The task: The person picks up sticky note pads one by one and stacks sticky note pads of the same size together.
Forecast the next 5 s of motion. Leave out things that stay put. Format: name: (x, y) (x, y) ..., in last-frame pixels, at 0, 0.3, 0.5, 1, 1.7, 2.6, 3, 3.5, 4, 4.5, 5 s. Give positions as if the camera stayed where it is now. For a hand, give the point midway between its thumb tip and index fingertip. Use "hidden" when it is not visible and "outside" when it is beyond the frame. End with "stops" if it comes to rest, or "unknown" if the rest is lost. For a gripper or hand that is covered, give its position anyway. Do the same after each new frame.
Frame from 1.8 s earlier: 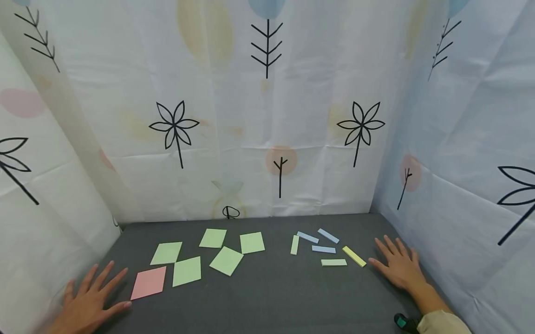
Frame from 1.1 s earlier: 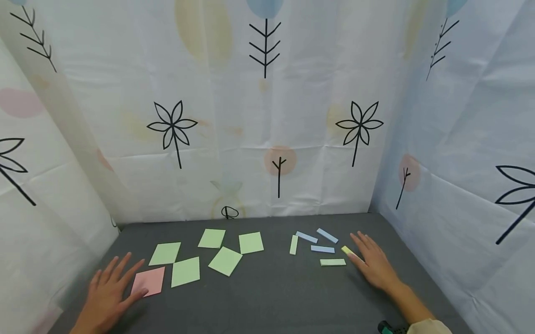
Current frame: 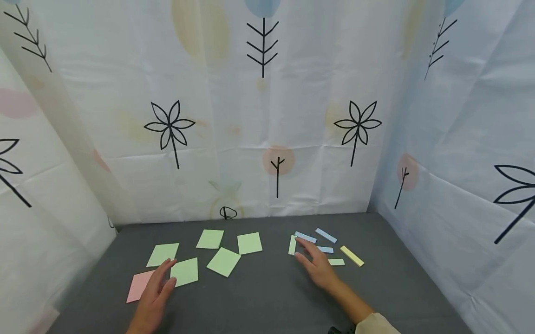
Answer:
green square sticky note pad: (223, 262) (223, 262) (223, 262) (223, 262) (223, 262) (225, 261) (228, 265) (233, 267) (235, 266) stops
left hand: (173, 269) (178, 273) (182, 273) (198, 274) (209, 267) (209, 262) (208, 264) (215, 263) (220, 262) (223, 262) (224, 267)
right hand: (295, 248) (278, 252) (270, 251) (252, 256) (240, 253) (236, 259) (237, 269) (240, 273) (244, 270) (246, 268) (246, 266)

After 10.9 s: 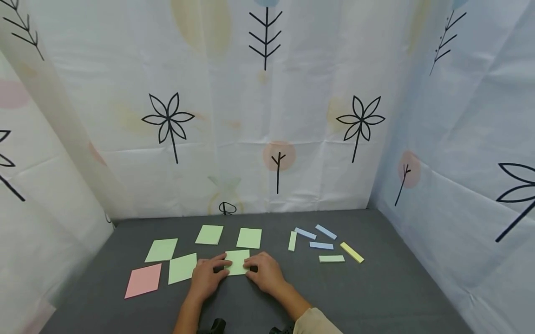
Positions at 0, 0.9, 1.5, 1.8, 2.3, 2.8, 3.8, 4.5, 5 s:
green square sticky note pad: (249, 238) (249, 238) (249, 238) (249, 238) (257, 237) (265, 239) stops
right hand: (243, 272) (247, 266) (254, 249) (251, 250) (258, 249) (266, 250) (268, 248) stops

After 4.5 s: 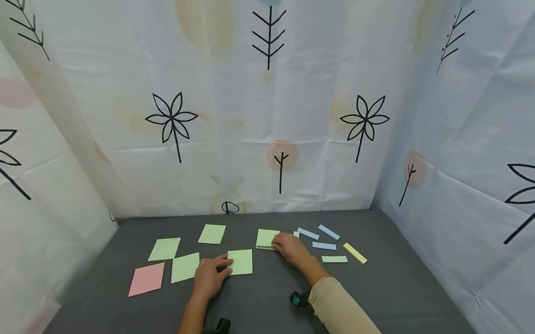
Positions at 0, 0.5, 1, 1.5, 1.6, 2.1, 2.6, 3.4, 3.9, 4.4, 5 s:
green square sticky note pad: (268, 239) (268, 239) (268, 240) (267, 239) (267, 240) (265, 239) (264, 240) (254, 260) (252, 262) (245, 263) (242, 263)
right hand: (271, 247) (269, 246) (276, 236) (276, 235) (276, 234) (273, 231) (269, 230) (260, 249) (263, 252) (258, 255) (254, 257)

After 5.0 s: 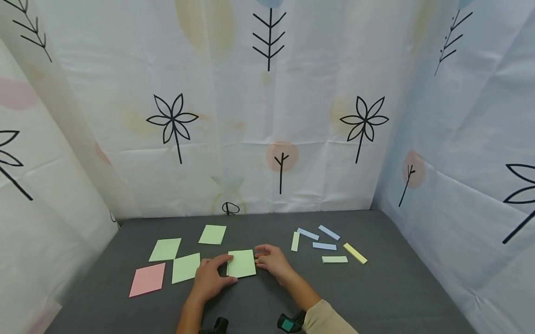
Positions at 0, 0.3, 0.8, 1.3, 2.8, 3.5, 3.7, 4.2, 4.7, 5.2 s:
left hand: (233, 270) (231, 270) (230, 269) (230, 269) (230, 267) (230, 267) (230, 267) (230, 267) (229, 266) (222, 251)
right hand: (255, 257) (253, 258) (253, 258) (253, 257) (246, 260) (246, 263) stops

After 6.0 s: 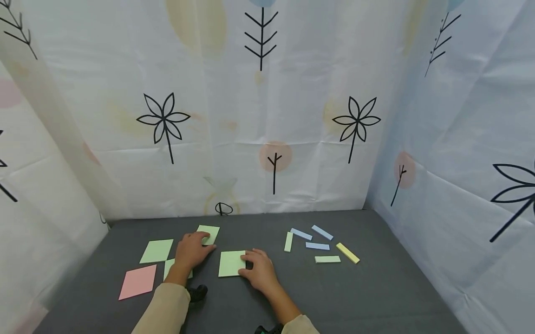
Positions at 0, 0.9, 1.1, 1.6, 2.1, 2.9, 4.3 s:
left hand: (209, 243) (205, 250) (204, 250) (204, 247) (204, 249) (200, 251) (202, 254)

